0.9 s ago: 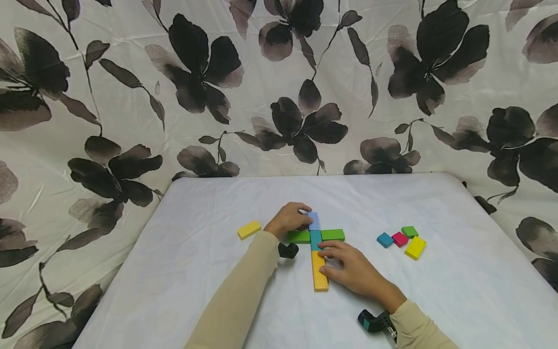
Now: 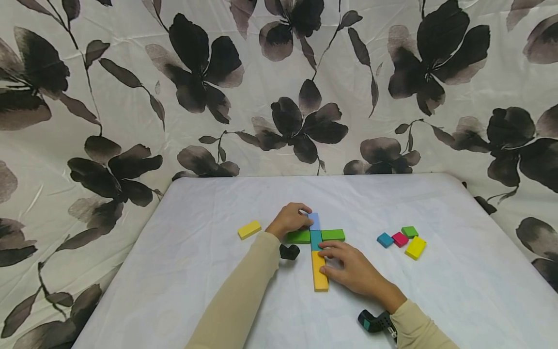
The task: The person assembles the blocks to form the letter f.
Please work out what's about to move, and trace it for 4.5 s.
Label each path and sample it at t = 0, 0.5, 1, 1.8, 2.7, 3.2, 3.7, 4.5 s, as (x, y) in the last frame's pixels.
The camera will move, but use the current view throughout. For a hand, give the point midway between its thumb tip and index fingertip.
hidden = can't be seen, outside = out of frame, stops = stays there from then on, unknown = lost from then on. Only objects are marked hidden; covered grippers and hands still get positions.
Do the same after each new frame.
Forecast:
left hand: (304, 217) (304, 216) (298, 220) (296, 234) (297, 232) (298, 230) (287, 223) (261, 216)

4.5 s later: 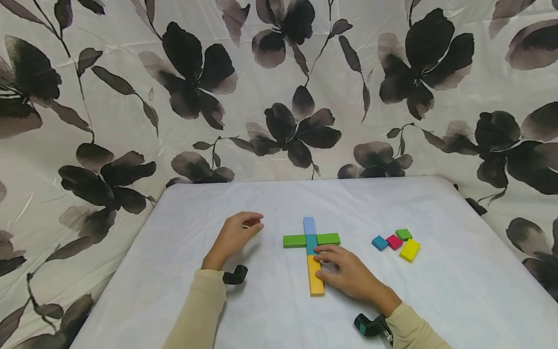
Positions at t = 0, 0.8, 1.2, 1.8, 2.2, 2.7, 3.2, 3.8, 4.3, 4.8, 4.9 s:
pale yellow rectangular block: (244, 235) (244, 235) (244, 235) (244, 235) (247, 235) (246, 233) (246, 233) (248, 233) (251, 229) (261, 221) (263, 219)
left hand: (256, 220) (237, 221) (232, 223) (233, 229) (235, 230) (237, 231) (237, 232) (241, 234) (244, 225) (256, 215) (258, 214)

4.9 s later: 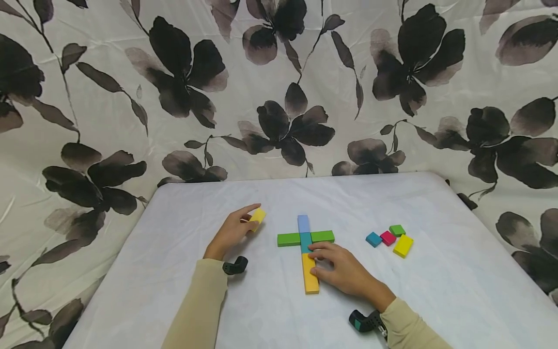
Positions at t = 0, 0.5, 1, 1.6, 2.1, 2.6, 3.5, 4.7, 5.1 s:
pale yellow rectangular block: (257, 218) (268, 212) (277, 209) (288, 204) (292, 206) (297, 205) (302, 203) stops
left hand: (252, 213) (263, 207) (270, 203) (279, 198) (282, 200) (286, 199) (290, 198) stops

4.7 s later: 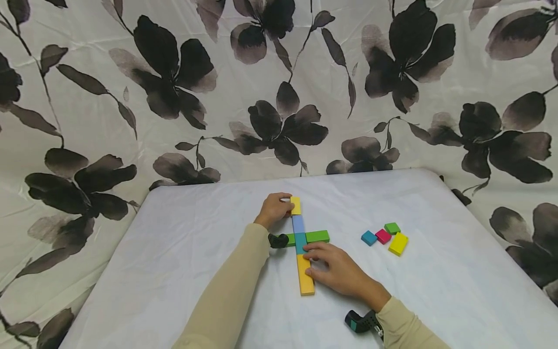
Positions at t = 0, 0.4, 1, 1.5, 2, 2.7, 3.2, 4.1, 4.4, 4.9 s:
left hand: (285, 200) (285, 200) (284, 201) (285, 203) (284, 203) (283, 224) (288, 244) (297, 263) stops
right hand: (295, 263) (295, 262) (295, 263) (295, 262) (295, 262) (295, 263) (296, 261) (326, 244) (340, 240) (379, 227)

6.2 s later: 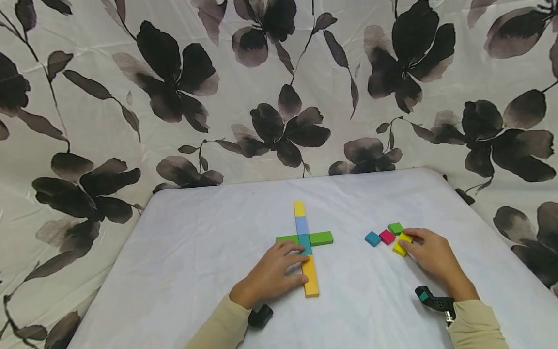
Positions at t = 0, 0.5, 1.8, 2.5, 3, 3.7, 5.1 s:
bright yellow rectangular block: (402, 244) (402, 245) (385, 239) (365, 236) (351, 234) (337, 220) (317, 202)
right hand: (392, 236) (390, 237) (375, 227) (361, 223) (345, 223) (331, 212) (314, 194)

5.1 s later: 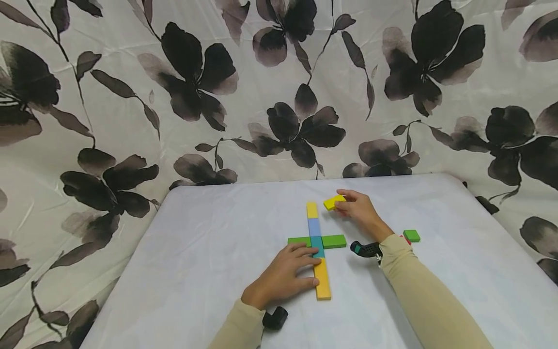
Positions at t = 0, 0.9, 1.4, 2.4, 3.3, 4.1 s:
bright yellow rectangular block: (334, 202) (330, 197) (323, 195) (320, 195) stops
right hand: (328, 195) (323, 191) (318, 190) (315, 191) stops

